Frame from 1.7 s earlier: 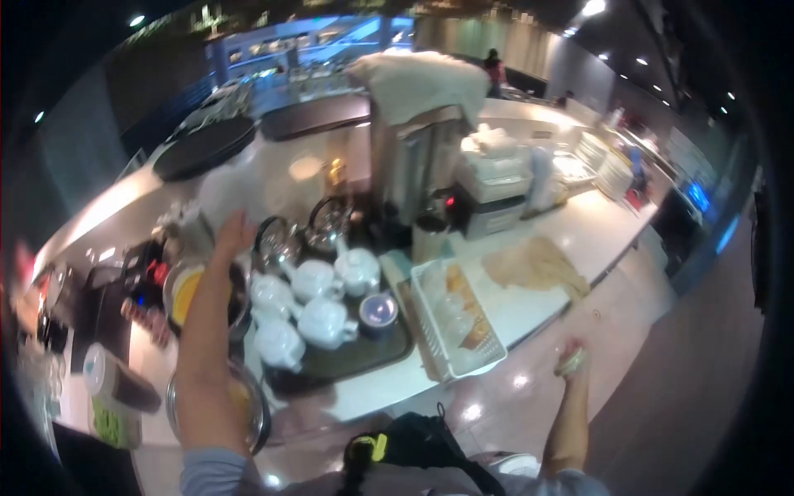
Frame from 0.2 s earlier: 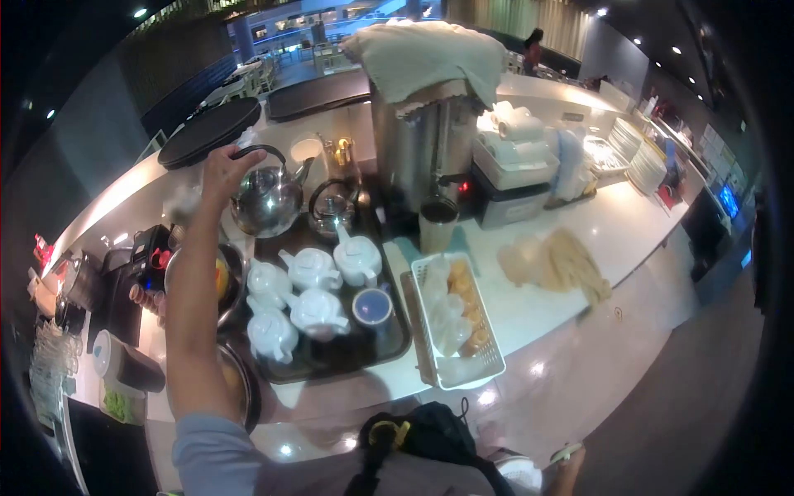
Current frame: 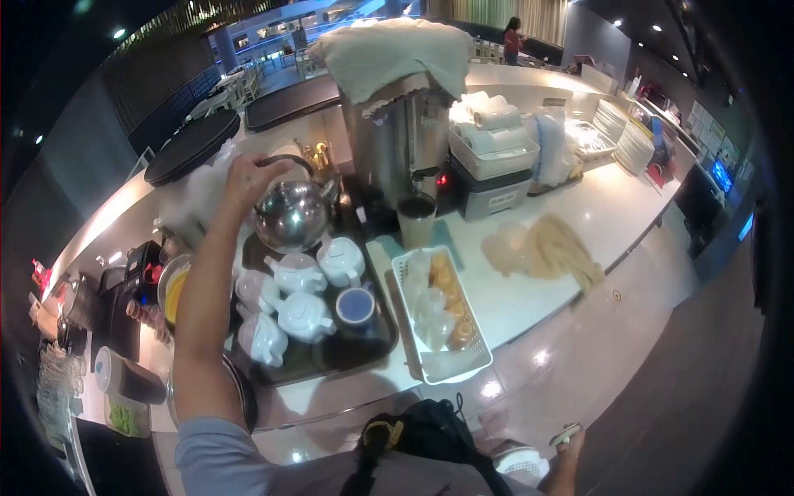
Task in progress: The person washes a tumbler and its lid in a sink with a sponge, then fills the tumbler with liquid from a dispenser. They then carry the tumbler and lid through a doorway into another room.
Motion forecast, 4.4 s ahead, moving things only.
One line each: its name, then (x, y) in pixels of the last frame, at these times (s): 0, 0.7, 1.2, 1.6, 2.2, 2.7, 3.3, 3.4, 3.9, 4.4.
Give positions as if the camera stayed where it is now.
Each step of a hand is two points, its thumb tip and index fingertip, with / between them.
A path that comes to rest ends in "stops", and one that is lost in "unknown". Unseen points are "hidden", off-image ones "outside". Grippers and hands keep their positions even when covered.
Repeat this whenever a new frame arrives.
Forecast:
stainless steel kettle: (292, 213) (363, 213) (364, 212) (363, 207) (361, 213) (355, 223) (268, 211) (261, 217) (257, 233) (273, 232)
round cream tumbler lid: (566, 435) (568, 441) (572, 430) (562, 446) (561, 449) (561, 442) (558, 439) (558, 440) (558, 446) (550, 434)
left hand: (288, 164)/(275, 170) (387, 174)/(369, 167) (395, 175)/(375, 164) (399, 171)/(384, 159) (398, 176)/(382, 161) (371, 180)/(357, 175) (260, 169)/(244, 182) (253, 178)/(238, 190) (248, 207)/(240, 219) (284, 180)/(273, 176)
right hand: (581, 422)/(577, 423) (583, 428)/(576, 429) (585, 418)/(579, 419) (576, 434)/(569, 435) (577, 437)/(568, 437) (576, 429)/(568, 428) (569, 426)/(560, 428) (570, 428)/(560, 430) (572, 434)/(564, 436) (565, 419)/(559, 418)

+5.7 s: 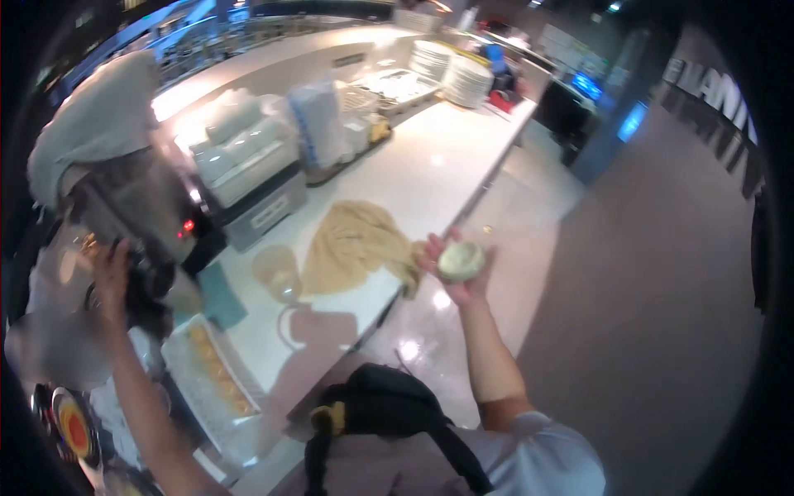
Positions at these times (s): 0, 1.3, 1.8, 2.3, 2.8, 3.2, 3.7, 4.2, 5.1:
round cream tumbler lid: (460, 260) (385, 239) stops
right hand: (495, 244)/(451, 231) (409, 215)/(371, 219) (405, 213)/(367, 222) stops

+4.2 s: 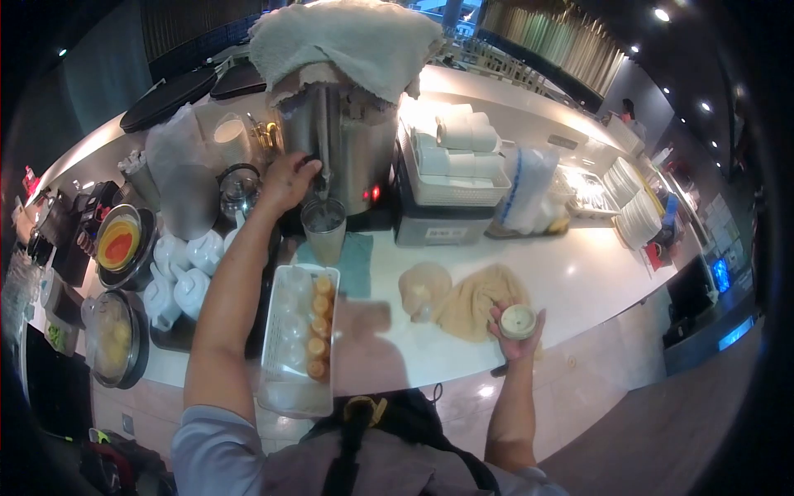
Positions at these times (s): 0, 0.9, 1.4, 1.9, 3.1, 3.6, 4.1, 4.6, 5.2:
cream tumbler with steel rim: (325, 229) (325, 229) (325, 229) (327, 234) (347, 246) (413, 227) (449, 188) (444, 186) (600, 281)
round cream tumbler lid: (517, 321) (518, 325) (462, 352) (438, 351) (517, 381) (509, 350) (405, 288) (383, 271) (591, 434)
translucent plastic measuring cup: (424, 290) (424, 290) (424, 290) (425, 287) (500, 313) (481, 283) (357, 253) (333, 241) hidden
left hand: (317, 163)/(311, 170) (317, 162)/(310, 169) (317, 163)/(310, 171) (334, 186)/(322, 173) (357, 262)/(345, 210) (432, 245)/(414, 182) (475, 207)/(447, 131) (472, 207)/(443, 132) (622, 307)/(619, 250)
right hand: (545, 310)/(517, 298) (546, 311)/(519, 301) (460, 316)/(442, 317) (442, 311)/(422, 313) (525, 348)/(512, 351) (504, 323)/(498, 312) (384, 260)/(380, 275) (375, 255)/(365, 262) (608, 426)/(594, 418)

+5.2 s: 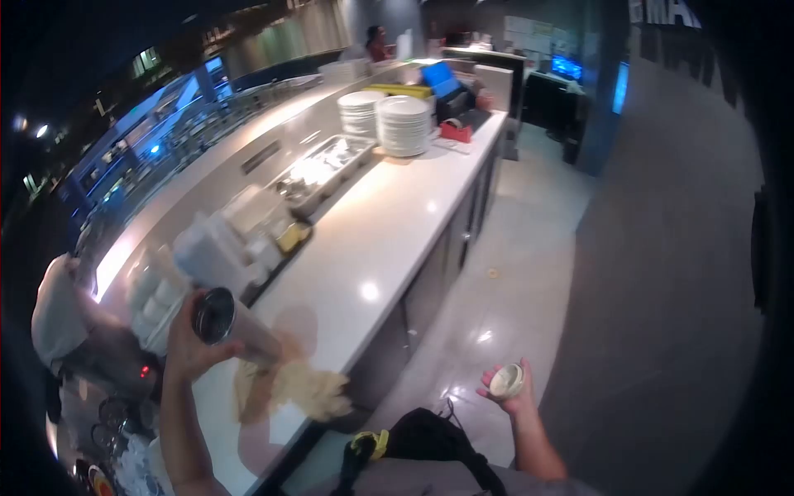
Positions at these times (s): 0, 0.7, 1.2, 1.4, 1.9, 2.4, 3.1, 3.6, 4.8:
cream tumbler with steel rim: (236, 327) (487, 187) (543, 170) (551, 161) (564, 139) (586, 133) (605, 140) (614, 144) (663, 170)
round cream tumbler lid: (505, 382) (578, 331) (601, 263) (601, 196) (599, 188) (598, 182) (594, 174) (596, 157) (640, 165)
left hand: (244, 349)/(210, 293) (506, 183)/(495, 152) (556, 163)/(548, 146) (562, 154)/(554, 139) (570, 130)/(566, 121) (587, 123)/(589, 116) (604, 127)/(610, 125) (614, 132)/(621, 132) (663, 158)/(671, 162)
right hand: (522, 356)/(494, 364) (581, 315)/(574, 325) (607, 254)/(600, 261) (600, 187)/(598, 196) (599, 198)/(595, 208) (594, 176)/(593, 185) (594, 171)/(592, 178) (599, 156)/(594, 162) (645, 168)/(642, 173)

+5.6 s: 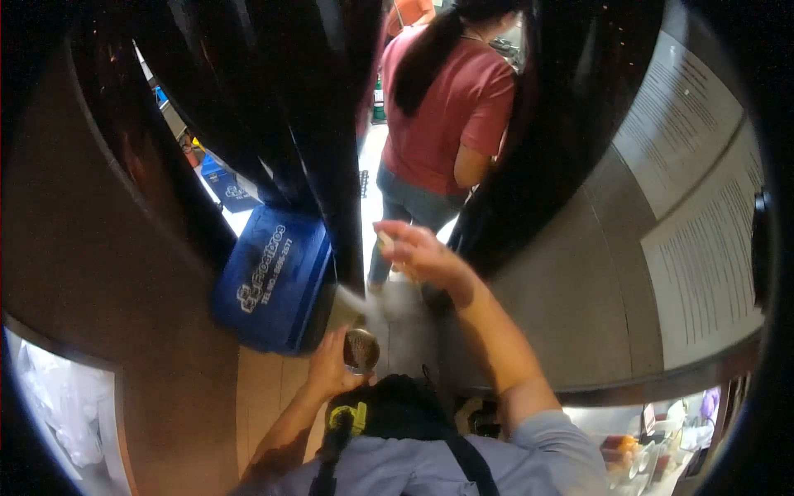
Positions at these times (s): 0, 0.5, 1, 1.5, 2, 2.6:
cream tumbler with steel rim: (361, 350) (387, 256) (387, 200) (398, 153) (394, 107) (390, 74)
round cream tumbler lid: (388, 246) (388, 101) (347, 78) (350, 70) (399, 59) (468, 123)
black plastic curtain strip: (333, 136) (394, 119) (362, 109) (332, 55) hidden hidden
left hand: (370, 374)/(347, 327) (397, 277)/(376, 236) (389, 216)/(376, 183) (403, 158)/(395, 142) (400, 109)/(394, 92) (391, 76)/(385, 64)
right hand: (383, 247)/(376, 226) (387, 73)/(402, 77) (338, 69)/(361, 49) (353, 76)/(339, 61) (404, 62)/(391, 58) (475, 120)/(469, 122)

